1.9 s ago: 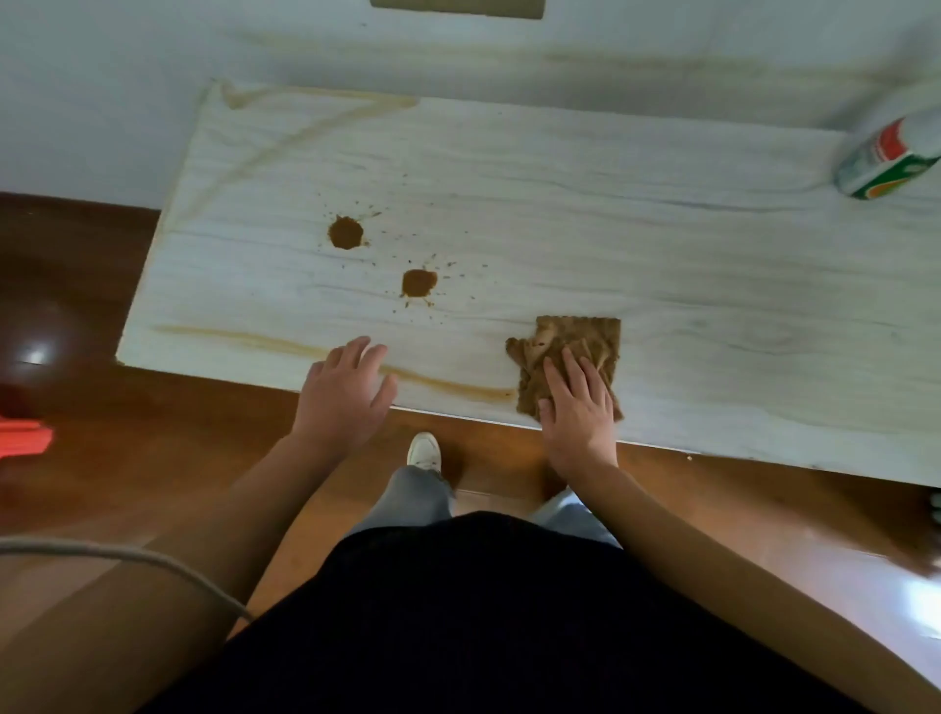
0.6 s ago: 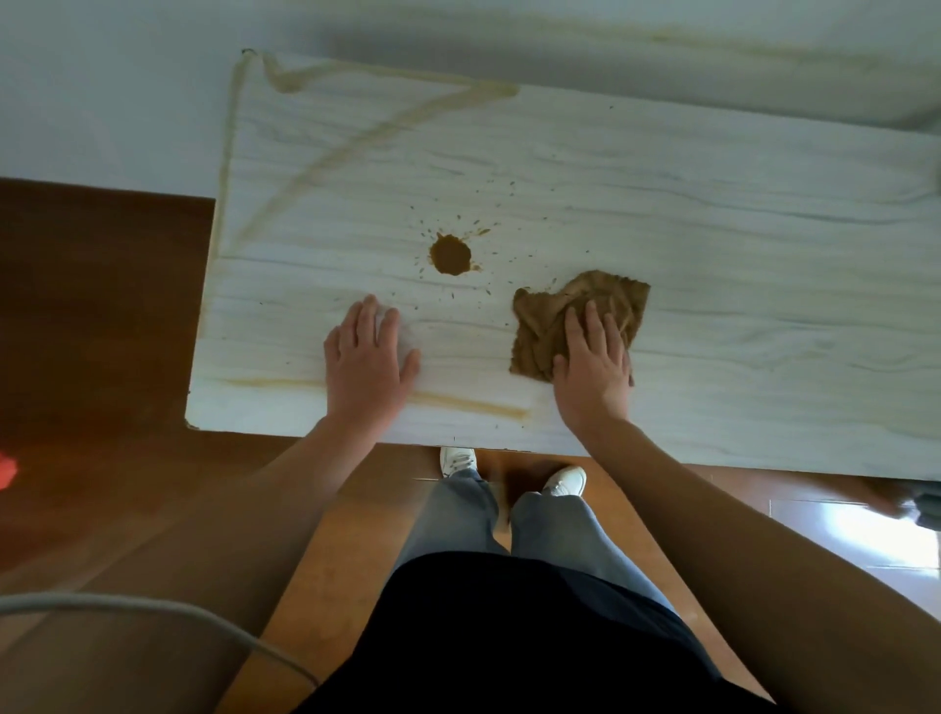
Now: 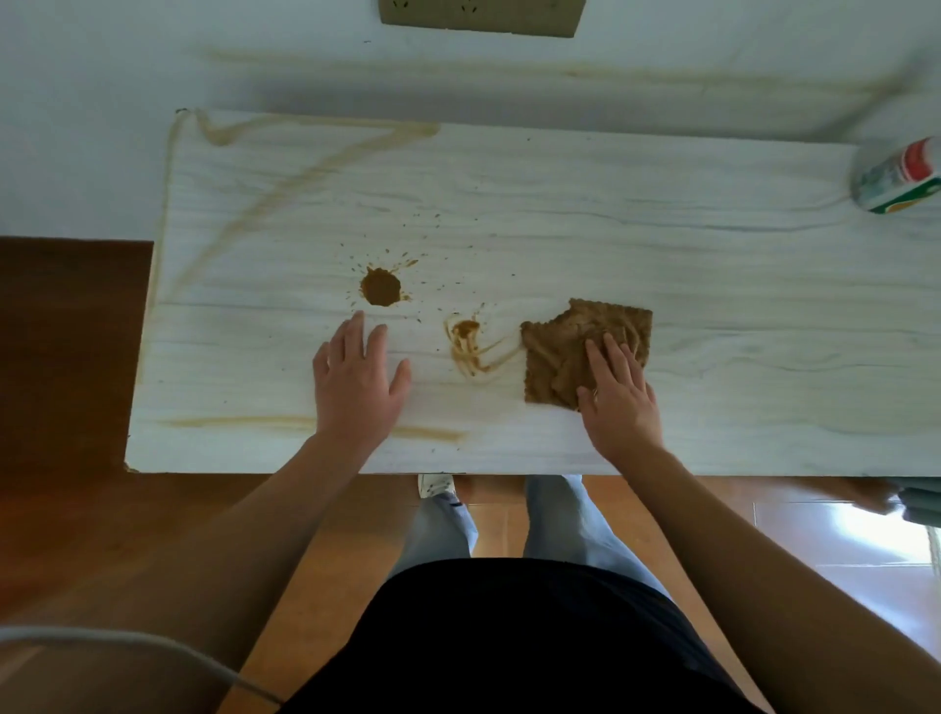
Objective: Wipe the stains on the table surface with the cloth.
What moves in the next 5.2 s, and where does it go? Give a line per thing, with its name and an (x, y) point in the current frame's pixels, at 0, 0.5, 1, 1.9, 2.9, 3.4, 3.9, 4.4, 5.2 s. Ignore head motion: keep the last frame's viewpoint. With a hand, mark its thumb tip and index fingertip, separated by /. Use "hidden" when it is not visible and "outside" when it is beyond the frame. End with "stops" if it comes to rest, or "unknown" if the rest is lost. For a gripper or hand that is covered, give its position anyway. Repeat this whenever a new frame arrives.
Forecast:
brown cloth: (585, 353) (722, 236) (717, 178) (780, 233) (743, 215) (654, 172) (805, 210) (803, 306) (844, 375)
left hand: (402, 363)/(378, 334) (590, 308)/(565, 278) (613, 298)/(575, 270) (611, 308)/(572, 276) (608, 305)/(569, 274) (604, 309)/(568, 275) (603, 310)/(568, 277) (609, 309)/(572, 275) (615, 308)/(578, 272)
right hand: (585, 386)/(596, 341) (719, 262)/(733, 224) (701, 210)/(698, 180) (778, 267)/(793, 239) (738, 249)/(742, 216) (658, 207)/(655, 170) (791, 254)/(816, 222) (774, 340)/(777, 299) (804, 382)/(832, 354)

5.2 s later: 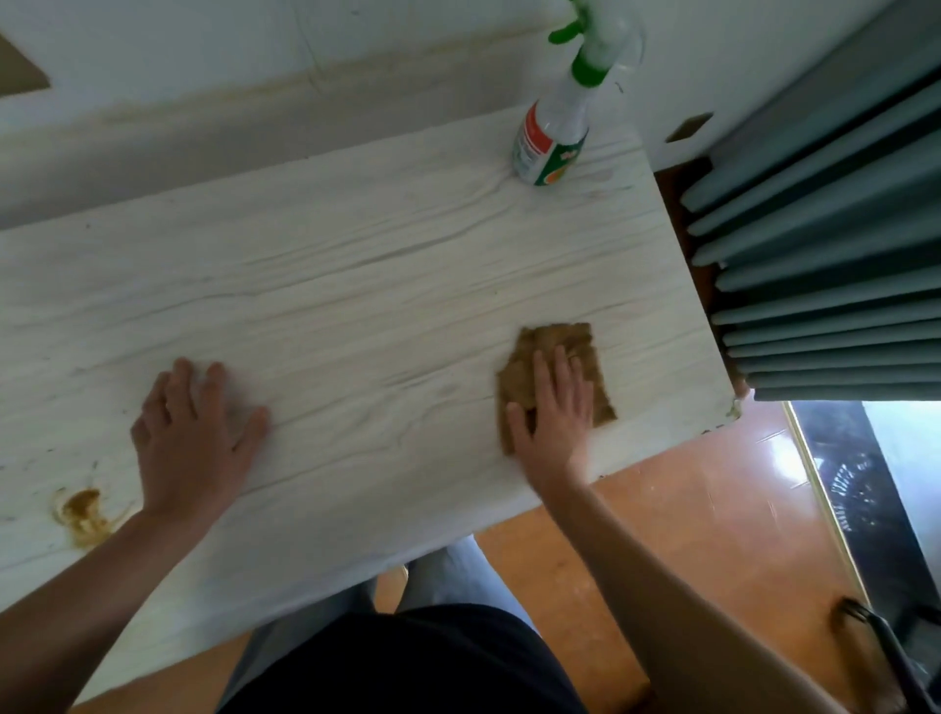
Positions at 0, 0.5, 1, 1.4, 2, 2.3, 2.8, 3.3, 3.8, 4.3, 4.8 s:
brown cloth: (553, 383) (562, 336) (517, 447) (481, 415) (156, 437) (121, 512) outside (92, 281) outside (91, 277) (93, 517)
left hand: (261, 411)/(214, 375) (259, 412)/(212, 372) (255, 419)/(212, 375) (205, 444)/(185, 404) outside outside outside outside outside outside outside
right hand: (514, 406)/(541, 359) (527, 354)/(549, 308) (482, 468)/(508, 422) (445, 428)/(475, 382) (120, 477)/(120, 417) (113, 560)/(86, 503) outside (67, 309)/(74, 245) outside (77, 314)/(72, 254) (104, 564)/(55, 522)

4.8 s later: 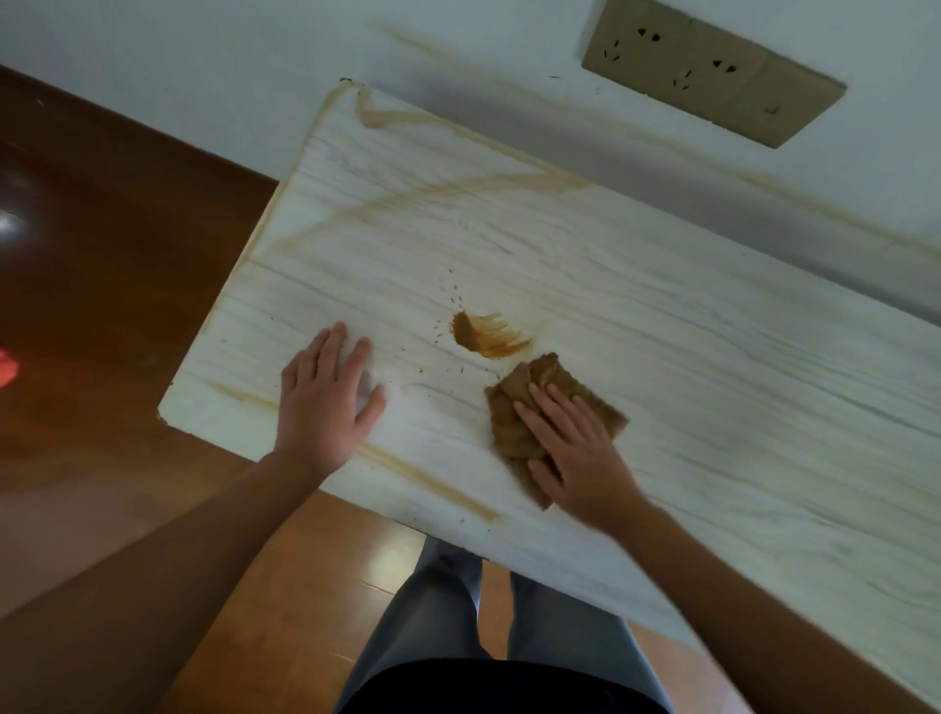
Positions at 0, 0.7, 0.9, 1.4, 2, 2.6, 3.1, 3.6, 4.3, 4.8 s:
brown cloth: (548, 424) (488, 394) (568, 425) (515, 308) (626, 324) (561, 421) (587, 382) (686, 476) (736, 558) (798, 339)
left hand: (379, 387)/(359, 345) (379, 387)/(359, 347) (379, 387)/(358, 345) (379, 385)/(358, 343) (379, 387)/(359, 343) (380, 387)/(359, 344) (380, 390)/(360, 348) (454, 423)/(431, 369) (606, 508)/(587, 450) (602, 504)/(583, 448)
right hand: (528, 460)/(520, 405) (475, 434)/(462, 385) (552, 458)/(550, 403) (481, 328)/(495, 279) (596, 346)/(615, 303) (541, 456)/(545, 404) (549, 403)/(571, 355) (656, 503)/(672, 451) (721, 602)/(720, 540) (763, 353)/(788, 313)

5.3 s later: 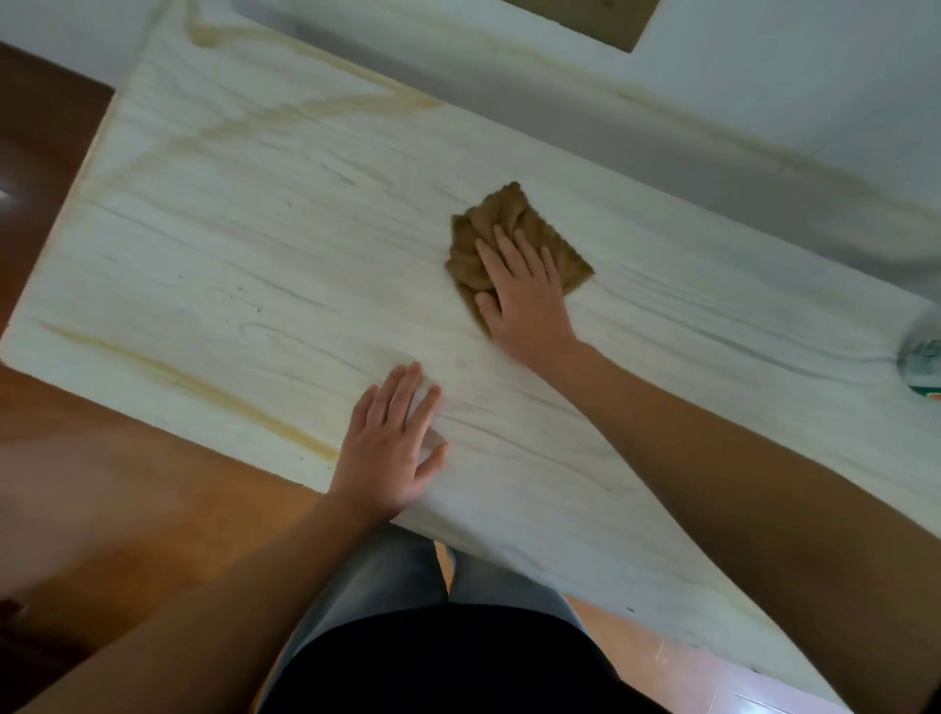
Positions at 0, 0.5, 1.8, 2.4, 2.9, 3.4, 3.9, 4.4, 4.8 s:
brown cloth: (512, 256) (518, 422) (294, 407) (292, 418) (299, 426) (207, 393) (297, 342) (204, 328) (409, 403)
left hand: (442, 441)/(428, 387) (445, 442)/(428, 387) (97, 348)/(112, 301) (120, 361)/(136, 317) (95, 332)/(125, 290) (119, 289)/(161, 254) (126, 287)/(166, 250) (127, 285)/(167, 249) (134, 291)/(166, 252)
right hand: (485, 295)/(485, 245) (488, 464)/(500, 406) (257, 437)/(272, 379) (258, 448)/(277, 390) (260, 449)/(293, 399) (159, 386)/(210, 361) (259, 342)/(302, 313) (155, 348)/(192, 311) (371, 401)/(420, 384)

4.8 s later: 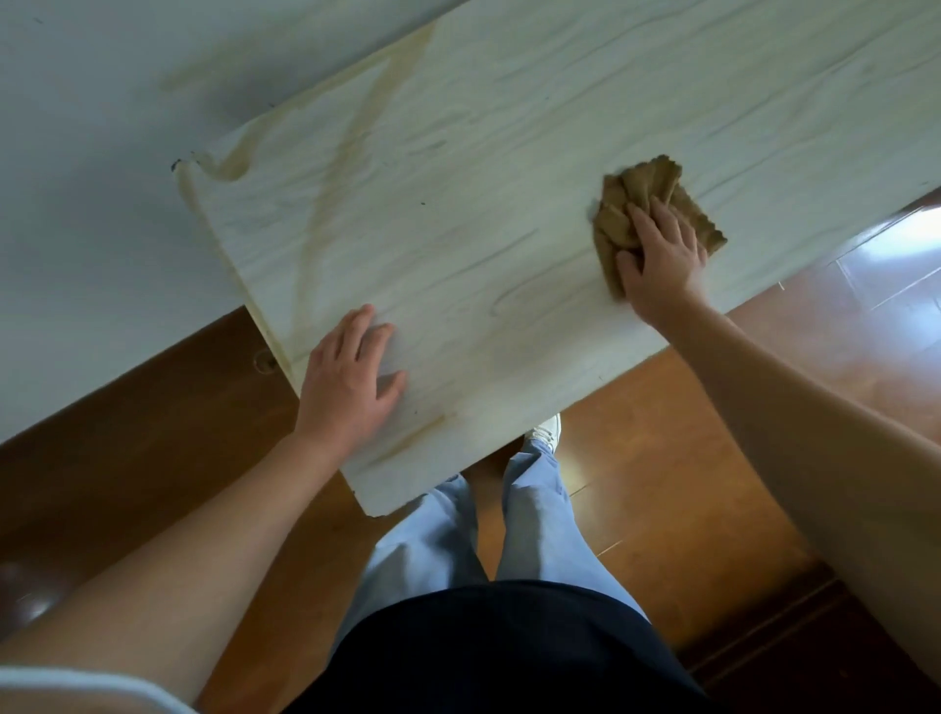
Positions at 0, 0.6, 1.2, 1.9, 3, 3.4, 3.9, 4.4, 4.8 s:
brown cloth: (651, 224) (548, 390) (528, 333) (364, 396) (431, 345) (467, 400) (511, 258) (454, 180) (526, 143)
left hand: (399, 374)/(383, 330) (406, 371)/(386, 337) (406, 365)/(381, 330) (330, 478)/(302, 452) (380, 452)/(356, 412) (385, 451)/(357, 418) (402, 394)/(368, 354) (419, 356)/(372, 339) (440, 331)/(391, 315)
right hand: (623, 256)/(636, 211) (549, 441)/(530, 393) (513, 357)/(505, 311) (353, 428)/(333, 385) (427, 378)/(412, 332) (462, 434)/(450, 383) (504, 288)/(497, 238) (447, 214)/(416, 176) (533, 174)/(506, 138)

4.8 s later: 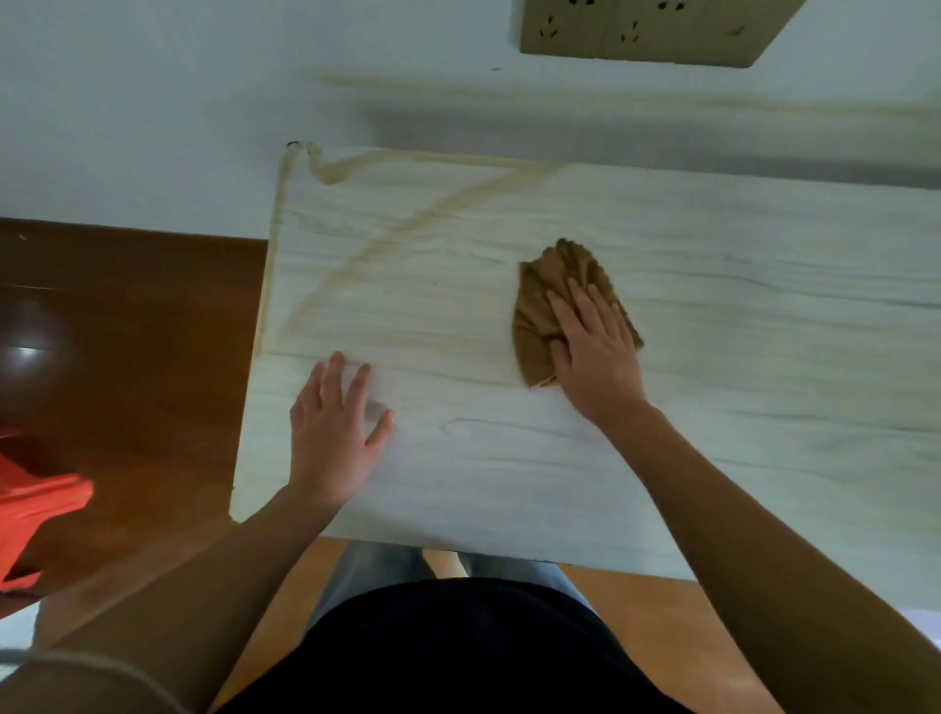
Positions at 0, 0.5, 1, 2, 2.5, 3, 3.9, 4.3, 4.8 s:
brown cloth: (570, 312) (582, 218) (684, 300) (498, 296) (480, 201) (470, 262) (315, 198) (346, 257) (306, 203)
left hand: (390, 414)/(365, 371) (391, 413)/(367, 369) (392, 415)/(367, 371) (390, 412)/(365, 370) (389, 411)/(362, 369) (370, 417)/(349, 375) (348, 420)/(328, 377) stops
right hand: (558, 340)/(558, 296) (561, 248)/(561, 201) (665, 327)/(686, 286) (497, 333)/(484, 289) (461, 222)/(462, 177) (465, 297)/(454, 253) (309, 230)/(294, 191) (345, 289)/(329, 250) (299, 232)/(282, 191)

